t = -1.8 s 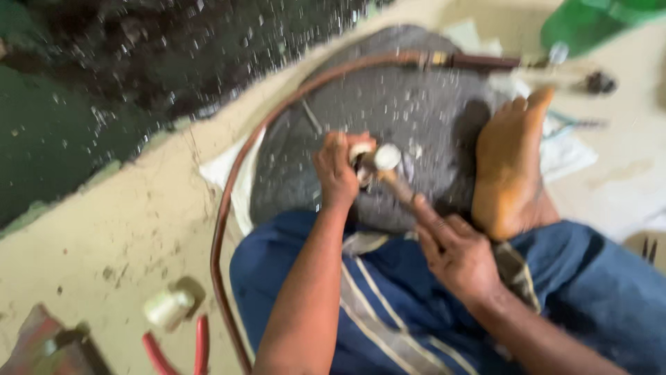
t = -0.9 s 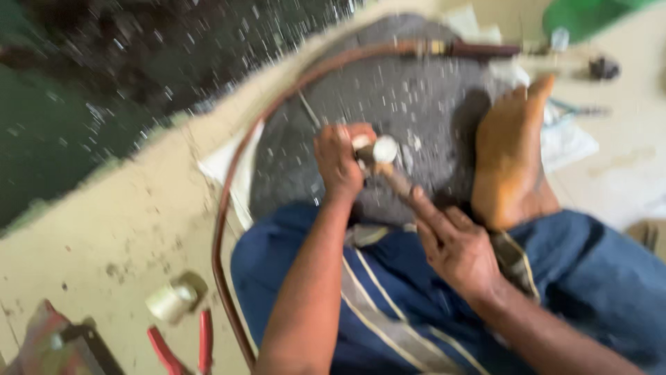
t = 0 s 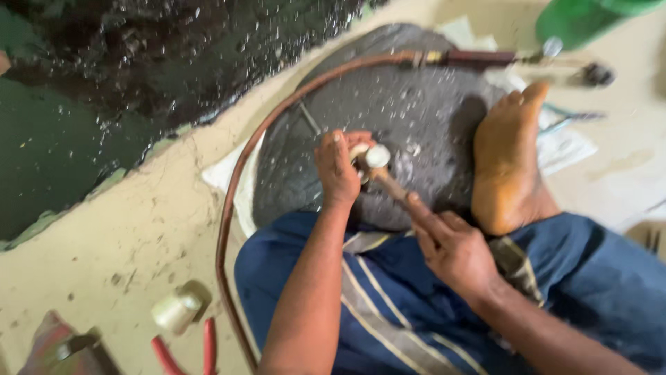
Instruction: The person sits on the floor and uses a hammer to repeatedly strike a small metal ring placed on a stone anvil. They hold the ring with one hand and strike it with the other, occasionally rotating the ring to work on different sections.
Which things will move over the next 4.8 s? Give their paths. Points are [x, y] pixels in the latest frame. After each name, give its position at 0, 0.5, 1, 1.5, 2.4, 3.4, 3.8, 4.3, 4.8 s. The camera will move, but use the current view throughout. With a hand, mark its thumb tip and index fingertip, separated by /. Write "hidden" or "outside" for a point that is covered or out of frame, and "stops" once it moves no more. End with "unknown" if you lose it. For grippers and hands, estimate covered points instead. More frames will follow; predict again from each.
wooden-handled hammer: [391, 184] [390, 189] [405, 182] [392, 187] [390, 187] [425, 220] [436, 230] stops
wide silver metal ring: [360, 162] [360, 163] [359, 164] [365, 165] [366, 162] [353, 158] [458, 287] outside [462, 326]
left hand: [343, 136]/[368, 140] [333, 121]/[375, 131] [332, 132]/[364, 136] [342, 124]/[374, 134] [343, 126]/[376, 143] [307, 131]/[344, 121] [417, 240]/[450, 214] outside/[532, 303] [435, 267]/[473, 288]
right hand: [418, 232]/[413, 201] [415, 230]/[409, 198] [424, 227]/[425, 196] [418, 232]/[411, 200] [418, 228]/[412, 197] [438, 267]/[440, 228] [427, 332]/[454, 242] [653, 323]/[530, 315] [470, 290]/[441, 292]

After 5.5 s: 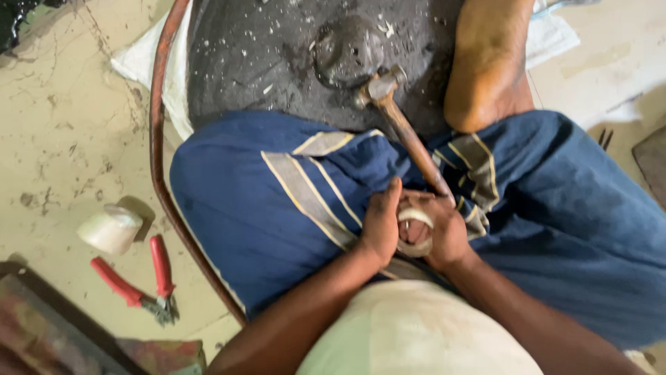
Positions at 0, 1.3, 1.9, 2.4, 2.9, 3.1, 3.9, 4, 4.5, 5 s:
wide silver metal ring: [414, 231] [463, 260] [464, 294] [457, 251] [400, 212] [388, 194] [358, 202] [354, 199] [290, 122] [333, 41]
left hand: [399, 182]/[424, 198] [434, 237]/[458, 213] [493, 371]/[485, 240] [475, 346]/[447, 198] [393, 226]/[386, 168] [343, 184]/[387, 152] [312, 161]/[390, 159] [308, 160]/[382, 160] [248, 102]/[290, 77] [334, 12]/[341, 5]
right hand: [419, 196]/[397, 198] [424, 303]/[468, 202] [429, 327]/[454, 233] [429, 294]/[439, 200] [505, 316]/[517, 260] [469, 312]/[463, 260] [457, 302]/[446, 257] [460, 308]/[450, 265] [454, 305]/[442, 267] [421, 175]/[428, 139]

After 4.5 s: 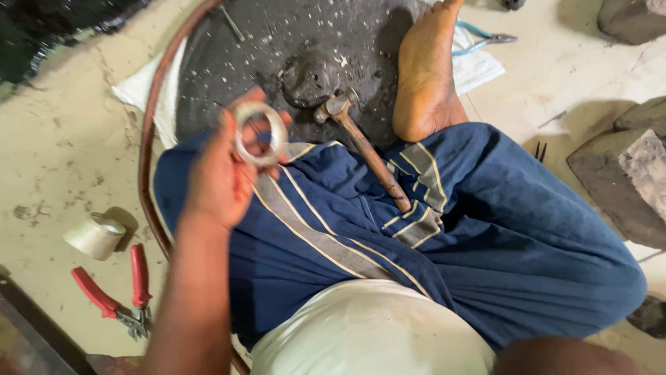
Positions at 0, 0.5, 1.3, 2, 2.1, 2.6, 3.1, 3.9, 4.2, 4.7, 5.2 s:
wooden-handled hammer: [362, 143] [354, 136] [323, 94] [337, 94] [339, 90] [321, 91] [350, 76] [323, 97] [324, 100] [328, 92] [323, 97]
wide silver metal ring: [259, 133] [302, 73] [304, 71] [304, 72] [303, 74] [305, 68] [302, 69] [301, 69] [309, 70] [296, 70] [302, 76]
left hand: [221, 114]/[260, 97] [300, 50]/[309, 46] [296, 30]/[322, 54] [286, 20]/[323, 53] [290, 18]/[321, 53] [271, 19]/[322, 55] [267, 10]/[320, 51] [270, 26]/[314, 54] [281, 17]/[322, 60] [313, 54]/[284, 22] [273, 23]/[314, 61]
right hand: [400, 287]/[387, 250] [380, 182]/[385, 152] [346, 129]/[341, 88] [359, 125]/[359, 91] [358, 122]/[355, 88] [351, 126]/[340, 91] [364, 110]/[357, 75] [357, 129]/[348, 100] [351, 134]/[343, 101] [358, 131]/[354, 99] [350, 134]/[344, 103]

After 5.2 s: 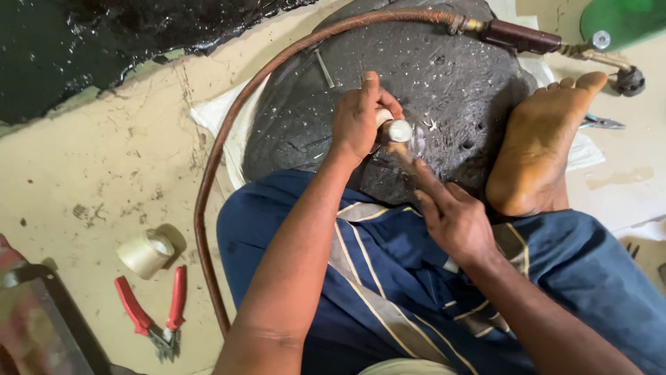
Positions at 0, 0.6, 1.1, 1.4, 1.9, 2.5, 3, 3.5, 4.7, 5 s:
wooden-handled hammer: [405, 157] [399, 160] [399, 160] [410, 176] [400, 166] [396, 159] [429, 170] [406, 165] [422, 172] [404, 168]
wide silver metal ring: [382, 127] [380, 127] [371, 132] [372, 131] [377, 128] [375, 129] [369, 132] [368, 133] stops
left hand: [368, 73]/[396, 111] [368, 84]/[384, 85] [354, 77]/[383, 74] [355, 79]/[381, 80] [362, 88]/[382, 74] [362, 75]/[392, 95] [350, 86]/[378, 90] [358, 76]/[379, 91] [349, 84]/[374, 91] [353, 84]/[376, 88]
right hand: [422, 196]/[423, 164] [420, 202]/[423, 169] [414, 197]/[414, 160] [414, 204]/[418, 175] [416, 209]/[418, 177] [410, 207]/[414, 168] [428, 203]/[442, 173] [417, 209]/[428, 175] [422, 206]/[437, 179] [415, 210]/[427, 178]

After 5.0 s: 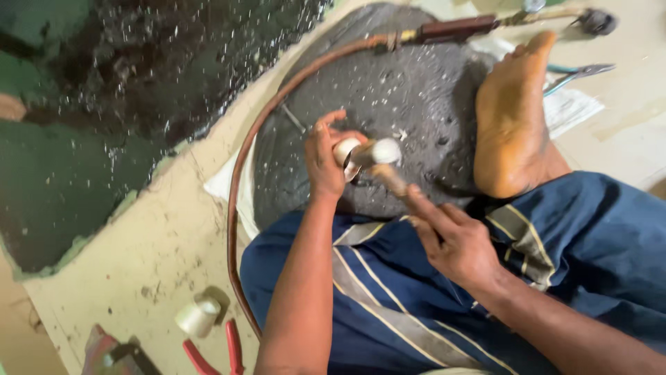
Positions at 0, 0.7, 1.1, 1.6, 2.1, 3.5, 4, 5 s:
wooden-handled hammer: [390, 179] [379, 181] [395, 183] [378, 183] [379, 176] [377, 182] [404, 179] [426, 176]
left hand: [320, 123]/[347, 115] [320, 128]/[346, 119] [321, 130]/[345, 118] [311, 127]/[341, 112] [321, 130]/[344, 119] [320, 127]/[339, 108] [331, 114]/[361, 102] [331, 121]/[352, 103]
right hand: [414, 215]/[413, 182] [407, 217]/[404, 185] [415, 225]/[414, 193] [404, 224]/[397, 189] [404, 217]/[403, 183] [400, 225]/[393, 196] [424, 211]/[425, 176] [427, 205]/[419, 174]

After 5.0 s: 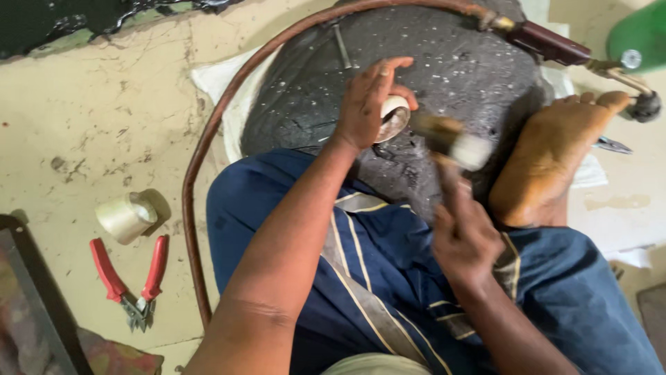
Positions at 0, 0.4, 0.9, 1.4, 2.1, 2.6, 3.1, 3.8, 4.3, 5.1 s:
wooden-handled hammer: [450, 173] [418, 152] [463, 172] [430, 150] [410, 150] [413, 145] [459, 159] [411, 146] stops
left hand: [389, 69]/[411, 62] [386, 61]/[414, 73] [374, 71]/[399, 66] [381, 58]/[405, 69] [379, 69]/[398, 50] [381, 66]/[405, 61] [380, 73]/[397, 66] [373, 67]/[399, 71] [377, 60]/[408, 68] [376, 68]/[398, 52]
right hand: [433, 201]/[446, 168] [433, 196]/[441, 164] [450, 193]/[472, 165] [438, 196]/[455, 164] [427, 193]/[431, 158] [432, 199]/[436, 163] [448, 194]/[467, 159] [428, 198]/[433, 165] [422, 196]/[428, 162] [423, 193]/[428, 154]

